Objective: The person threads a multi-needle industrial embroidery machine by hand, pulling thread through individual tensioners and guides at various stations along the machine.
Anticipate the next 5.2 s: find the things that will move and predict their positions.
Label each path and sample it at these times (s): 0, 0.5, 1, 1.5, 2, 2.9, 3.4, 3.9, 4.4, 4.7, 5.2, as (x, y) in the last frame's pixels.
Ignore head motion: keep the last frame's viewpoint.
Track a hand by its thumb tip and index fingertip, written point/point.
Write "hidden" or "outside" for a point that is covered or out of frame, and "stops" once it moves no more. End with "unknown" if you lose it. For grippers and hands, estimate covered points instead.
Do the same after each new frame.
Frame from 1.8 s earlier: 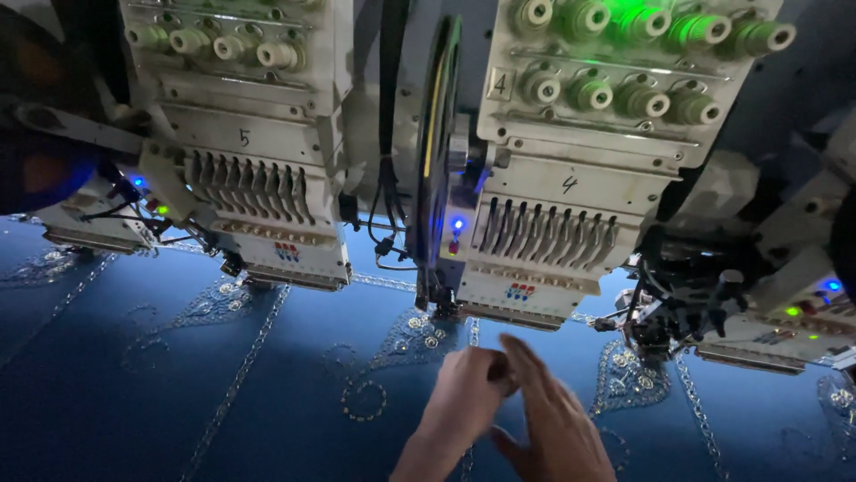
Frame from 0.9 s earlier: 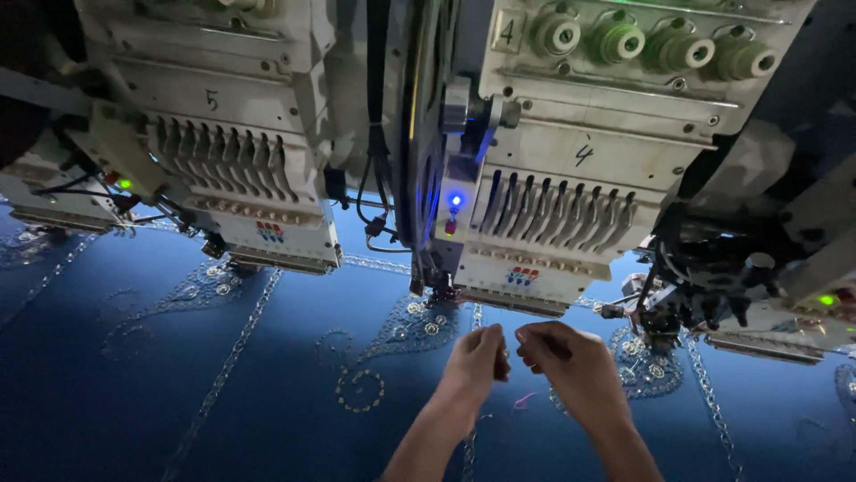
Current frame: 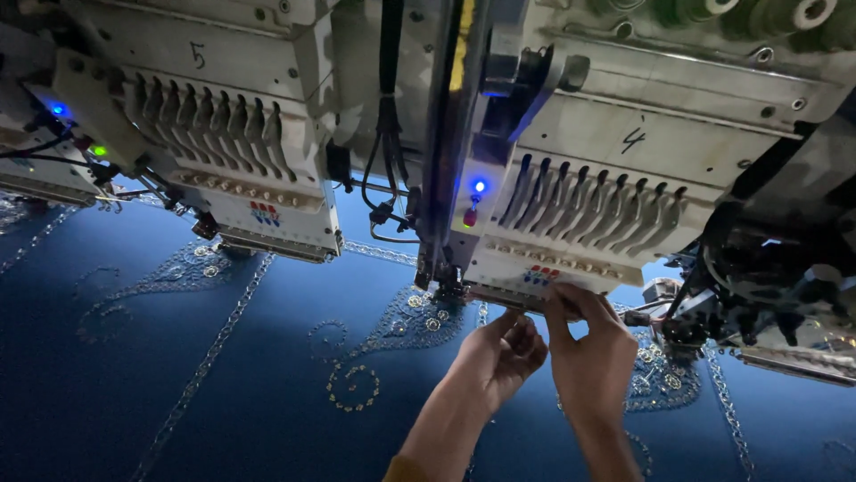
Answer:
thin pink thread: (532, 316) (529, 316) (528, 318) (525, 320) hidden hidden hidden hidden (520, 407) (523, 409) (516, 406)
left hand: (516, 306)/(528, 313) (516, 303)/(521, 319) (514, 306)/(520, 317) (521, 309)/(514, 316) (514, 353)/(509, 383) (514, 320)/(516, 319) (538, 335)/(531, 321) (518, 410)/(520, 422) (515, 338)/(526, 358) (523, 316)/(531, 326) (515, 311)/(518, 319)
right hand: (551, 302)/(553, 290) (542, 304)/(543, 295) (543, 304)/(543, 297) (532, 311)/(537, 301) (534, 339)/(540, 315) (559, 350)/(556, 339) (525, 407)/(517, 397) (504, 433)/(507, 357) (551, 344)/(539, 345) (548, 323)/(547, 310) (548, 300)/(546, 288)

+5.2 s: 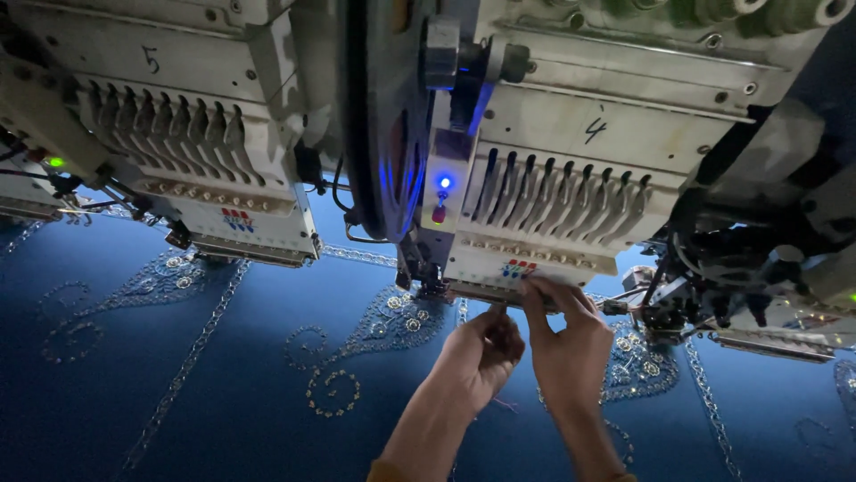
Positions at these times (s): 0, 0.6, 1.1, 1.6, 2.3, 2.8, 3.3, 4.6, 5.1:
thin pink thread: (502, 400) (501, 404) (504, 400) (500, 432) (493, 480) (489, 453) (500, 437) (478, 438) (485, 456)
left hand: (499, 306)/(502, 313) (499, 301)/(502, 311) (502, 303)/(500, 312) (511, 398)/(508, 417) (466, 417)/(485, 433) (480, 344)/(475, 338) (478, 334)/(481, 333) (450, 350)/(458, 371) (456, 338)/(468, 360)
right hand: (528, 293)/(526, 281) (521, 297)/(522, 288) (511, 302)/(516, 293) (521, 351)/(519, 340) (510, 481)/(499, 450) (504, 374)/(499, 372) (501, 383)/(496, 381) (483, 309)/(483, 308) (476, 369)/(468, 368)

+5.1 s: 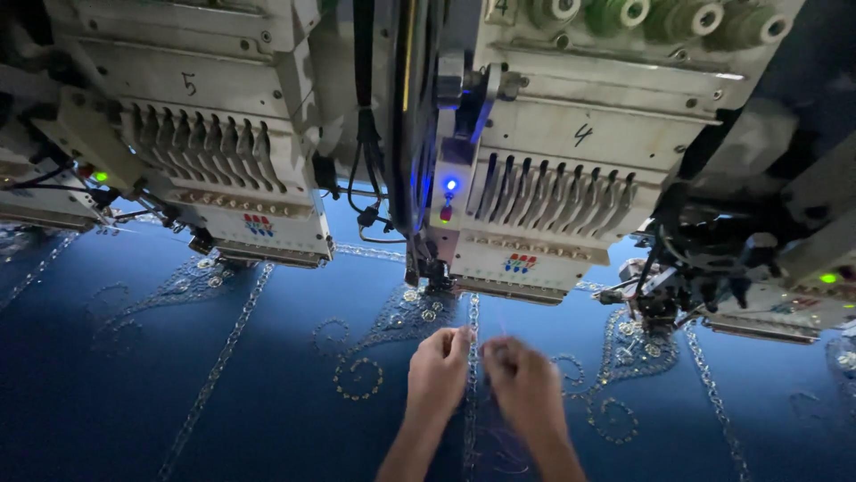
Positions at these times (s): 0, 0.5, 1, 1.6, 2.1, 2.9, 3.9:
thin pink thread: (495, 435) (487, 435) (436, 332) (455, 338) (488, 412) (500, 424) (514, 468)
left hand: (464, 328)/(475, 348) (450, 354)/(461, 370) (416, 336)/(431, 337) (446, 343)/(459, 342) (468, 351)/(474, 347) (480, 393)/(478, 391) (506, 433)/(515, 454)
right hand: (484, 356)/(476, 356) (467, 319)/(455, 326) (449, 297)/(438, 301) (461, 297)/(451, 301) (496, 317)/(514, 307) (518, 341)/(509, 344) (520, 377)/(513, 381)

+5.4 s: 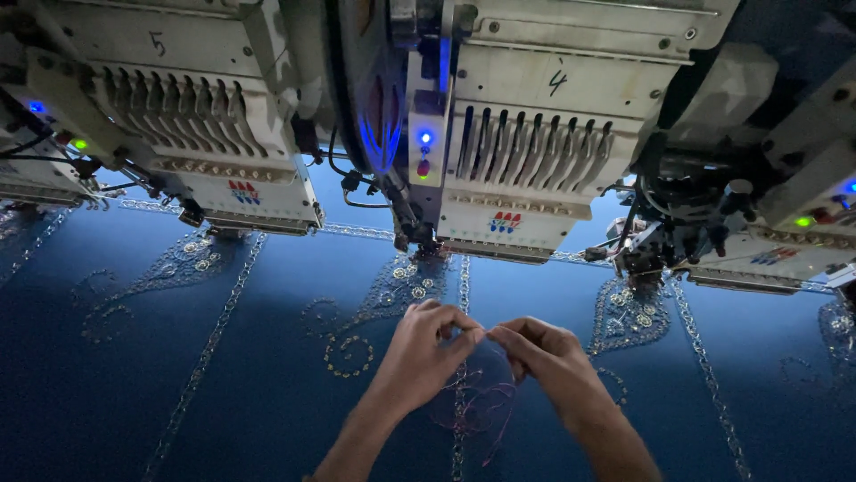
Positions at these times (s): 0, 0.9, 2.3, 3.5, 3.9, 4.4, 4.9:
thin pink thread: (487, 399) (482, 397) (479, 382) (514, 347) (522, 342) (522, 348) (524, 351)
left hand: (477, 328)/(477, 336) (474, 324)/(474, 326) (489, 283)/(498, 301) (522, 267)/(517, 282) (517, 258)/(515, 268) (518, 260)/(514, 265) (521, 257)/(513, 275)
right hand: (497, 335)/(490, 344) (488, 335)/(482, 341) (476, 331)/(483, 343) (534, 270)/(533, 275) (545, 246)/(537, 245) (552, 264)/(546, 271) (527, 268)/(526, 285)

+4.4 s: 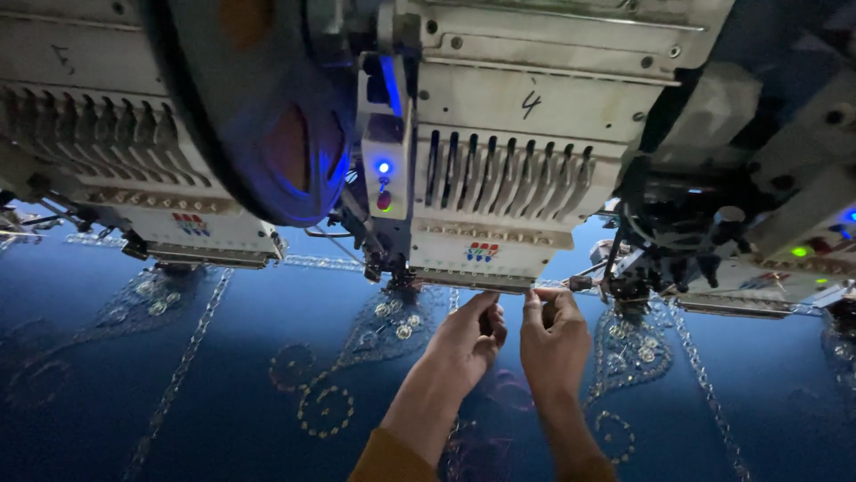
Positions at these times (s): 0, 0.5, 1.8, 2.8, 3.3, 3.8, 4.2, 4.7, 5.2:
thin pink thread: (506, 388) (508, 393) (519, 382) (520, 378) (520, 381) (519, 375) (520, 377) (519, 375) (511, 376)
left hand: (498, 291)/(494, 297) (502, 288)/(493, 308) (500, 325)/(516, 331) (491, 299)/(502, 302) (491, 290)/(487, 318) (496, 290)/(499, 301) (495, 294)/(496, 301) (498, 293)/(498, 302) (496, 299)/(503, 304)
right hand: (534, 296)/(528, 302) (508, 301)/(507, 318) (518, 311)/(498, 318) (529, 292)/(535, 306) (534, 297)/(535, 300) (536, 293)/(544, 305) (531, 295)/(524, 300) (539, 305)/(529, 294) (524, 315)/(514, 315)

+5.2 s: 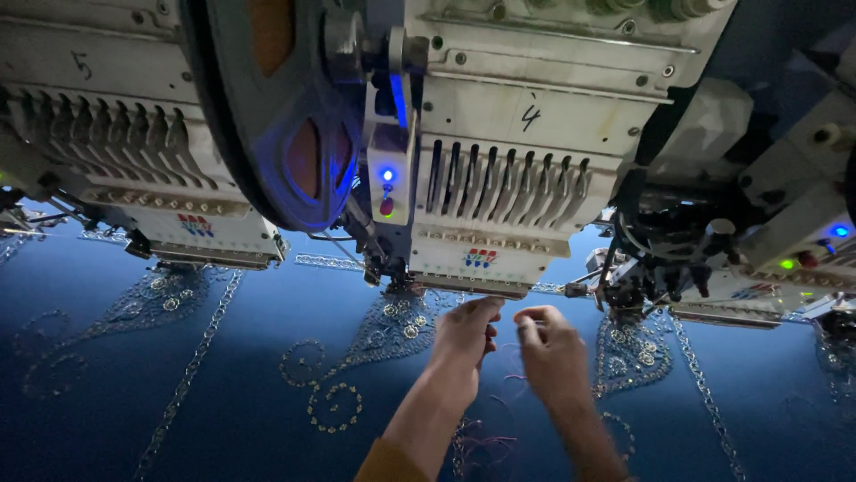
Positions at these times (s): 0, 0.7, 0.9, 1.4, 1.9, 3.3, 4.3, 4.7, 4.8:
thin pink thread: (512, 380) (509, 370) (502, 369) (493, 382) (501, 373) (510, 377) hidden hidden hidden
left hand: (498, 304)/(505, 309) (496, 301)/(499, 319) (495, 299)/(495, 318) (498, 293)/(493, 322) (498, 299)/(479, 329) (490, 351)/(517, 388) outside/(554, 476) (526, 471)/(461, 405) (526, 471)/(466, 398)
right hand: (525, 320)/(515, 320) (530, 302)/(517, 302) (516, 308)/(500, 312) (512, 331)/(511, 295) (530, 315)/(525, 298) (525, 360)/(518, 379) outside/(613, 478) outside/(571, 481) outside

